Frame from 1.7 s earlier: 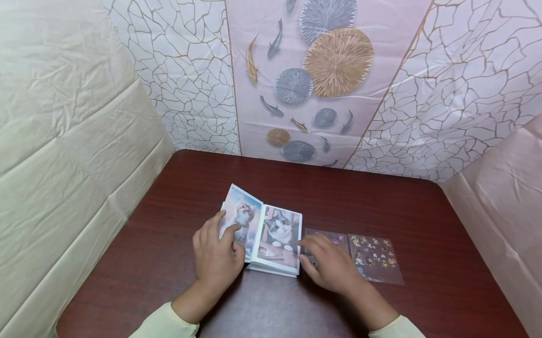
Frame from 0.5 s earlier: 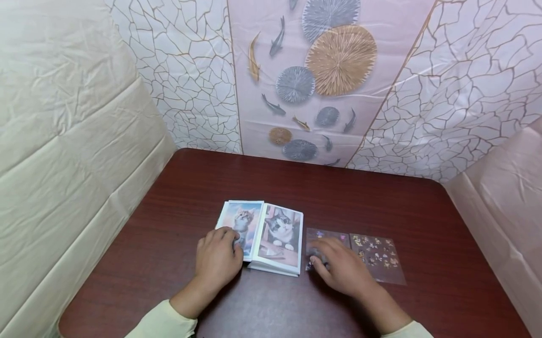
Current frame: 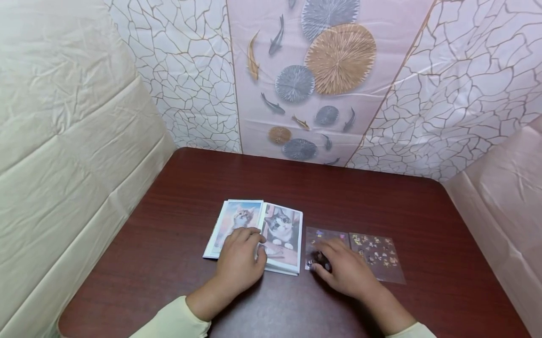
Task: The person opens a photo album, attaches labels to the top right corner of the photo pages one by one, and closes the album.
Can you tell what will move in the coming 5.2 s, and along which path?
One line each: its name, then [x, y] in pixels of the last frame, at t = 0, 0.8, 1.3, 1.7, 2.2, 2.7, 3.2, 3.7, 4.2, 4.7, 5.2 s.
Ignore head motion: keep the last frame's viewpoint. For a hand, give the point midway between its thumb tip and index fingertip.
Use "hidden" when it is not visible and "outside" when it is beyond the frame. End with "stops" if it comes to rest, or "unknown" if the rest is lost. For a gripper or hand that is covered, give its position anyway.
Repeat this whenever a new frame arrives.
left hand: [268, 244] [305, 266] [312, 262] [317, 258] [320, 262] [320, 261] [321, 263] [320, 261] stops
right hand: [318, 255] [319, 263] [323, 259] [325, 259] [324, 261] [322, 261] [324, 260] [328, 255] [331, 252] stops

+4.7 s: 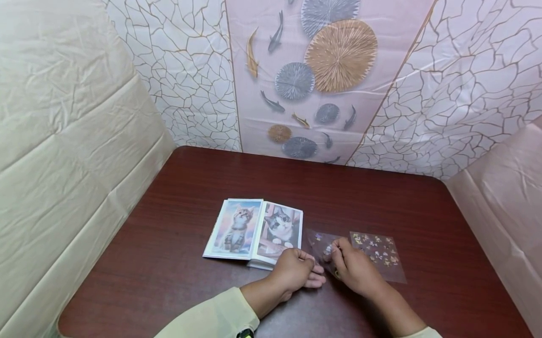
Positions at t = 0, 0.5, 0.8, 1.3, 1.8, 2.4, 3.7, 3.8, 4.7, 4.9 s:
dark paw print sticker: [328, 250] [326, 248] [326, 248] [322, 244] [304, 227] [281, 205] [255, 199] [256, 199] hidden hidden
left hand: [320, 260] [319, 257] [320, 255] [308, 258] [259, 248] [261, 258] unknown
right hand: [336, 249] [334, 249] [332, 248] [328, 243] [312, 225] [290, 205] [267, 199] [267, 199] [268, 205] [266, 207]

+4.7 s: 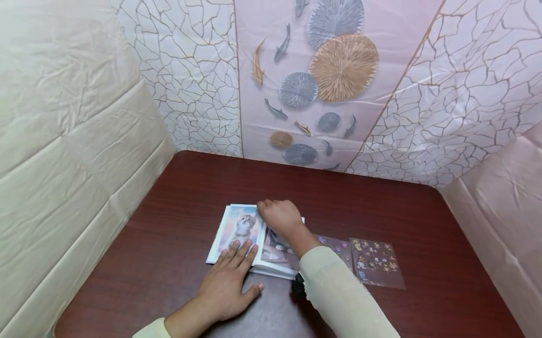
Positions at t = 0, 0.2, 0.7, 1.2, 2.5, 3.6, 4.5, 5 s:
right hand: [270, 210] [268, 212] [264, 215] [268, 218] [302, 232] [324, 253] [322, 267] [324, 264]

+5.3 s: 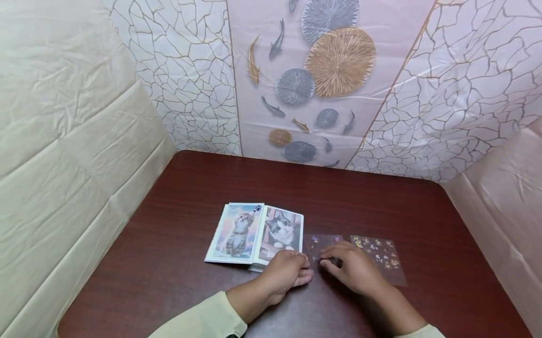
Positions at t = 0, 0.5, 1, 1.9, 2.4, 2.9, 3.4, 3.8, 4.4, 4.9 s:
clear sheet of colorful stickers: [327, 254] [326, 261] [323, 263] [330, 273] [334, 274] [335, 271] [335, 266] [335, 263] [340, 264] [335, 268]
small pale sticker: hidden hidden hidden hidden hidden [330, 253] [331, 255] [331, 255] [333, 253] [327, 235]
left hand: [312, 257] [317, 252] [321, 257] [329, 261] [331, 263] [328, 261] [326, 257] [328, 256] [330, 275] [303, 276]
right hand: [325, 258] [325, 268] [322, 266] [327, 259] [331, 258] [336, 257] [336, 258] [336, 257] [339, 256] [334, 237]

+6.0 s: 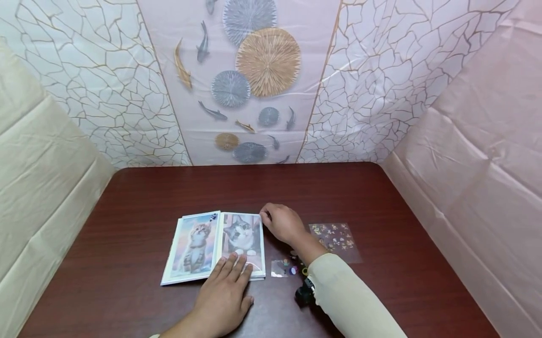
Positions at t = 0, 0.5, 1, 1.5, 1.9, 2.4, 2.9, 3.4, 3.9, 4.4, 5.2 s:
right hand: [268, 214] [266, 213] [264, 216] [263, 219] [263, 224] [263, 228] [266, 236] [265, 267] [266, 270] [265, 270] [266, 262]

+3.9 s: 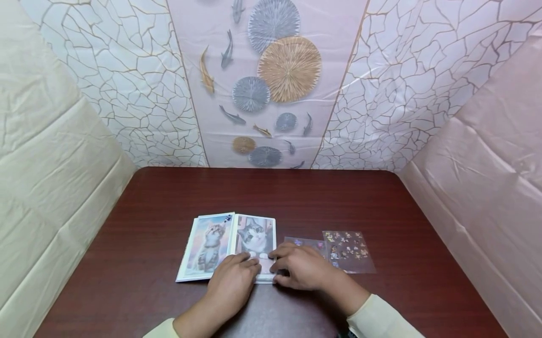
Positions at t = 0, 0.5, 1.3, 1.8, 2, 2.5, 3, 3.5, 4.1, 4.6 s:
left hand: [262, 269] [263, 270] [266, 270] [258, 257] [249, 249] [224, 243] [208, 251] [208, 257] [210, 257] [252, 260]
right hand: [278, 273] [277, 273] [279, 265] [272, 253] [273, 249] [279, 249] [287, 250] [294, 250] [303, 247] [302, 247]

